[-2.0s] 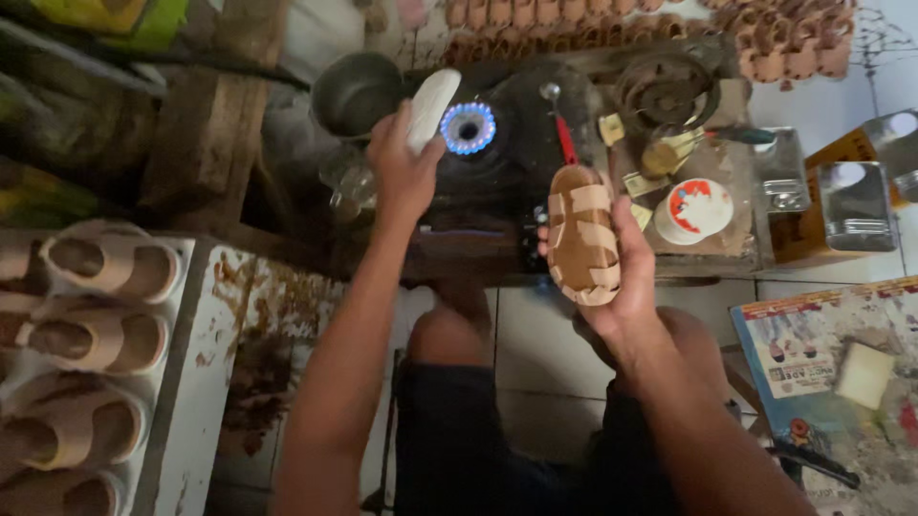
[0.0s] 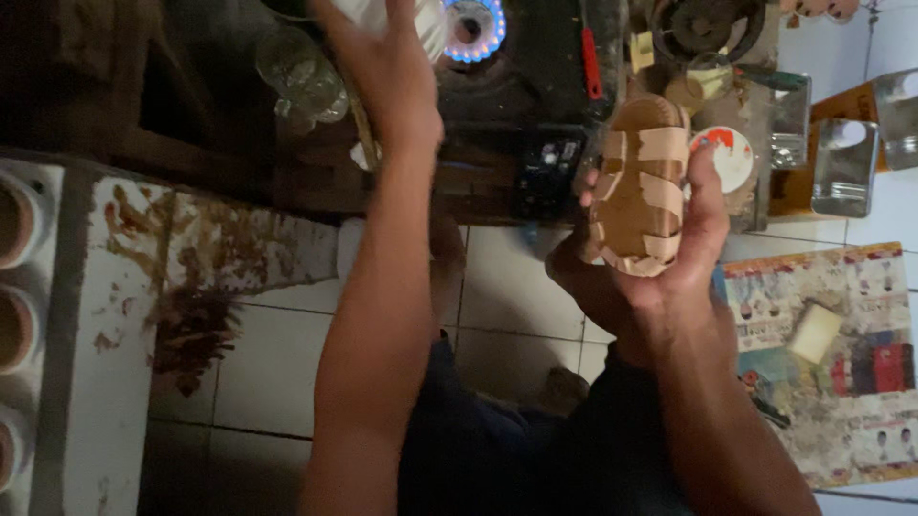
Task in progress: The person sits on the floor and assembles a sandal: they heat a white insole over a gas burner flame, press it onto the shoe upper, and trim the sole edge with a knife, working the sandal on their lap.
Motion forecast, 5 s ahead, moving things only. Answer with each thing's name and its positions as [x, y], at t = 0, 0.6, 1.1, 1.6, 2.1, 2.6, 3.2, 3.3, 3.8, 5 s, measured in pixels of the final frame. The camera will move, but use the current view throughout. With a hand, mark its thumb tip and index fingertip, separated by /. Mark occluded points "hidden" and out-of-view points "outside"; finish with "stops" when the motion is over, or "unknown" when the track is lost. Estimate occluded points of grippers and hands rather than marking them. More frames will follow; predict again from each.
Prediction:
white rubber sole: [413, 20] outside [345, 47] [347, 61] [365, 74] [459, 266] [543, 422] [532, 419] [531, 415] [557, 466]
tan sandal upper on a shoe last: [640, 186] [574, 76] outside outside outside [631, 304] [598, 437] [583, 452] [577, 437] outside
left hand: outside [451, 45]/outside [292, 11]/outside [259, 36]/[317, 6] [278, 50]/[334, 17] [386, 230]/[443, 191] [506, 406]/[537, 336] [511, 424]/[536, 350] [516, 408]/[539, 344] [515, 506]/[560, 443]
right hand: [719, 144]/[631, 135] [597, 32]/[569, 31] outside outside outside [702, 265]/[610, 238] [575, 472]/[638, 392] [555, 487]/[628, 415] [555, 464]/[613, 386] outside/[646, 511]

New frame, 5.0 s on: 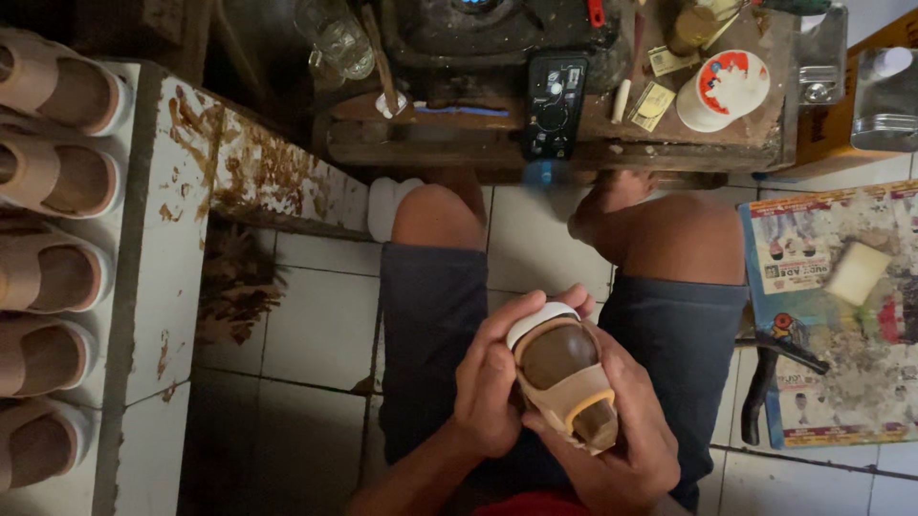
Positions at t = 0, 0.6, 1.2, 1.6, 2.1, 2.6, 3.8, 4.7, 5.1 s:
white rubber sole: [536, 318] [532, 327] [528, 338] [536, 365] [585, 379] [608, 452] [554, 426] [576, 295] [580, 252]
tan sandal upper on a shoe last: [565, 381] [557, 389] [563, 391] [573, 404] [586, 454] [646, 497] [559, 484] [541, 264] [577, 224]
left hand: [496, 350]/[541, 300] [487, 357]/[535, 312] [487, 360]/[538, 322] [502, 388]/[544, 334] [547, 420]/[578, 367] [563, 505]/[602, 416] [509, 433]/[547, 430] [584, 315]/[570, 227] [597, 267]/[596, 200]
right hand: [521, 404]/[613, 343] [516, 415]/[602, 352] [520, 410]/[605, 347] [519, 433]/[561, 339] [602, 474]/[585, 462] [657, 502]/[670, 436] [570, 482]/[595, 426] [551, 382]/[592, 316] [609, 273]/[619, 225]

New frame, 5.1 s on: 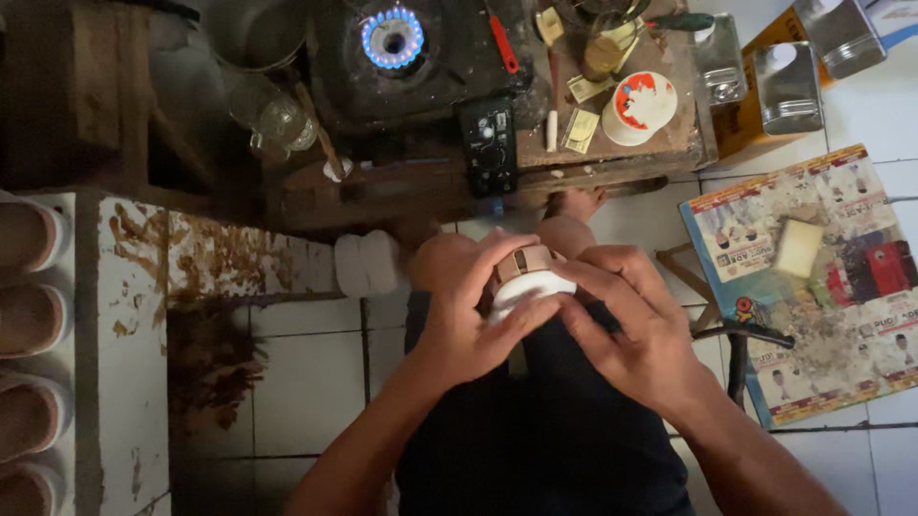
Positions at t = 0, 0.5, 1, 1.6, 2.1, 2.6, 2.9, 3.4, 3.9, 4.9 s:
white rubber sole: [529, 291] [534, 319] [536, 370] [555, 391] [576, 369] [594, 384] [570, 371] [564, 365] [568, 354] [561, 337]
tan sandal upper on a shoe last: [522, 265] [539, 294] [500, 394] [522, 424] [566, 422] [558, 404] [532, 382] [531, 373] [536, 368] [542, 370]
black cobbler's hammer: [740, 344] [740, 344] [740, 344] [740, 344] [740, 344] [741, 352] [688, 346] [675, 358] [696, 408] [701, 443]
left hand: [548, 301]/[534, 241] [557, 332]/[540, 273] [473, 391]/[491, 311] [534, 451]/[527, 360] [602, 489]/[572, 355] [567, 420]/[567, 328] [517, 371]/[540, 317] [513, 361]/[539, 318] [523, 354]/[535, 309] [475, 341]/[499, 316]
right hand: [562, 305]/[558, 262] [582, 325]/[573, 321] [560, 458]/[560, 359] [572, 410]/[558, 363] [631, 413]/[618, 386] [713, 346]/[717, 326] [664, 337]/[624, 329] [611, 371]/[585, 353] [627, 407]/[602, 383] [662, 425]/[633, 386]

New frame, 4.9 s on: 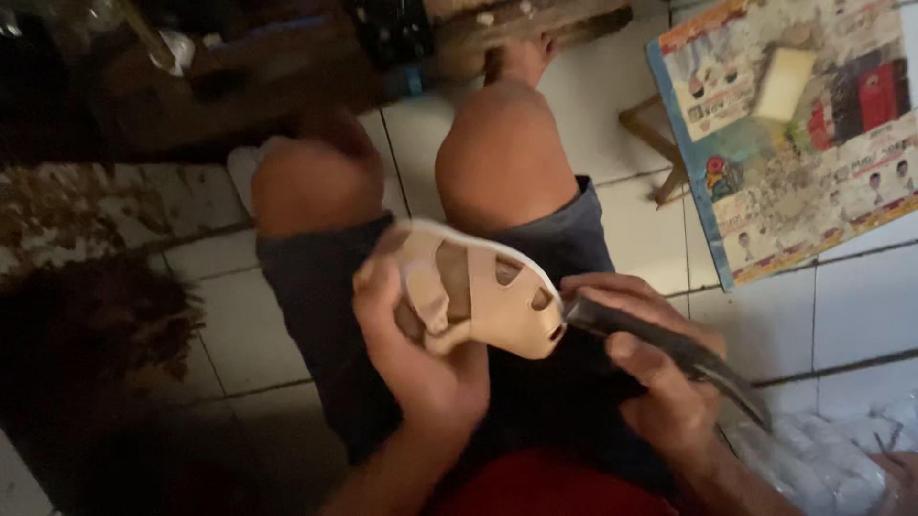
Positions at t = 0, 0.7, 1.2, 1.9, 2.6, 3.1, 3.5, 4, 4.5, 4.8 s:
white rubber sole: [491, 247] [509, 300] [524, 306] [522, 297] [504, 276] [502, 255] [511, 266] [506, 260] [484, 249] [509, 258]
tan sandal upper on a shoe last: [470, 294] [499, 333] [481, 337] [480, 326] [468, 314] [464, 303] [478, 317] [476, 323] [472, 302] [476, 325]
black cobbler's hammer: [668, 348] [639, 224] [643, 242] [653, 319] [638, 358] [633, 315] [633, 291] [627, 256] [645, 234] [653, 226]
left hand: [372, 275]/[408, 231] [531, 373]/[504, 305] [470, 301]/[496, 270] [459, 280]/[484, 262] [441, 264]/[473, 254] [468, 275]/[480, 253] [456, 276]/[477, 258] [469, 287]/[481, 260] [487, 298]/[488, 270] [482, 291]/[495, 269]
right hand: [622, 338]/[589, 290] [614, 281]/[563, 282] [589, 307]/[551, 286] [597, 353]/[559, 327] [576, 365]/[550, 326] [564, 347]/[539, 317] [572, 321]/[543, 289] [568, 286]/[540, 260] [583, 276]/[556, 255] [586, 285]/[553, 263]

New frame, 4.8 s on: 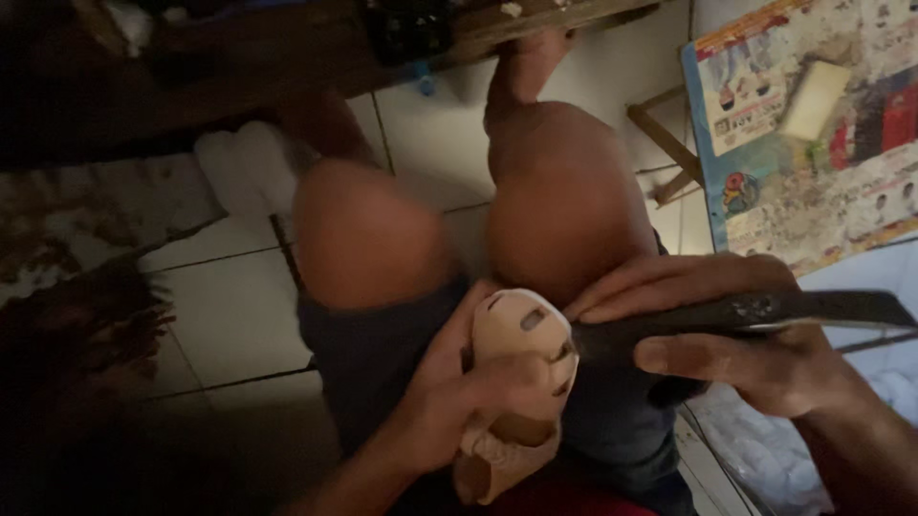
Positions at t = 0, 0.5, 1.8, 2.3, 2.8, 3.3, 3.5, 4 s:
white rubber sole: [554, 314] [550, 330] [433, 392] [526, 250] [515, 222] [495, 225] [492, 235] [499, 237]
tan sandal upper on a shoe last: [516, 390] [542, 371] [353, 400] [453, 299] [448, 278] [440, 279] [441, 287] [454, 308]
black cobbler's hammer: [739, 314] [758, 310] [730, 333] [705, 383] [696, 390] [704, 382] [715, 380] [734, 347]
left hand: [528, 357]/[532, 318] [589, 409]/[549, 348] [361, 446]/[322, 305] [465, 263]/[450, 217] [461, 264]/[414, 199] [494, 280]/[323, 222] [507, 305]/[318, 234] [530, 314]/[365, 240]
right hand: [642, 354]/[602, 321] [664, 353]/[616, 321] [724, 320]/[638, 279] [663, 371]/[604, 300] [647, 378]/[598, 303] [639, 376]/[591, 311] [634, 374]/[599, 319] [627, 362]/[599, 320]

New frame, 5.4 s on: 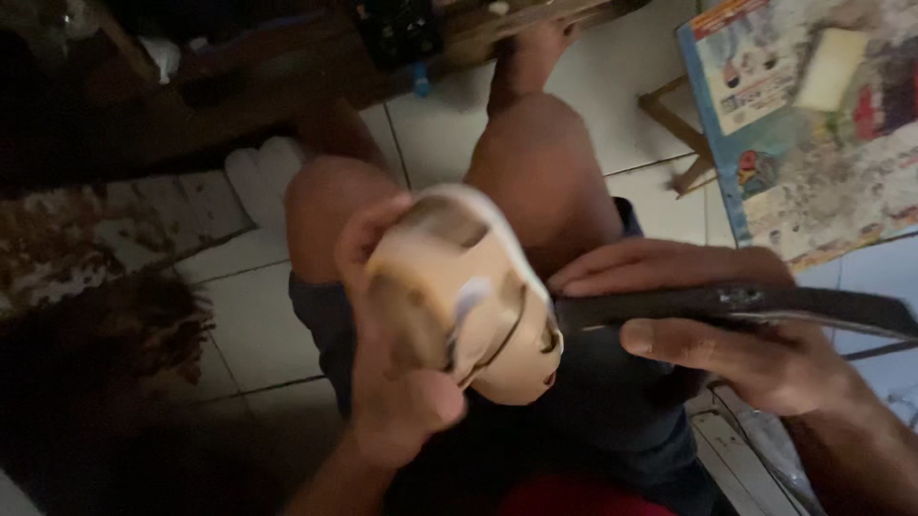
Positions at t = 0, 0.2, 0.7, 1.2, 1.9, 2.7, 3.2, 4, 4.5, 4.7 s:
white rubber sole: [516, 252] [511, 300] [502, 276] [499, 265] [509, 274] [533, 290] [590, 269] [590, 367] [597, 396] [650, 362]
tan sandal upper on a shoe last: [462, 298] [465, 337] [456, 318] [456, 320] [467, 324] [550, 357] [623, 341] [591, 425] [600, 461] [629, 483]
black cobbler's hammer: [729, 304] [721, 352] [688, 318] [671, 305] [685, 307] [759, 186] [810, 230] stops
left hand: [485, 349]/[384, 197] [424, 332]/[430, 222] [459, 333]/[453, 222] [475, 335]/[471, 238] [482, 348]/[479, 249] [600, 473]/[546, 242] [703, 444]/[593, 214] outside/[629, 366] outside/[609, 360] [530, 309]/[533, 200]
right hand: [652, 342]/[603, 304] [648, 379]/[592, 338] [600, 337]/[567, 301] [571, 322]/[542, 284] [603, 330]/[569, 296] [719, 165]/[730, 142] [637, 355]/[692, 224] [604, 514]/[586, 311] outside/[591, 343] [569, 428]/[662, 459]

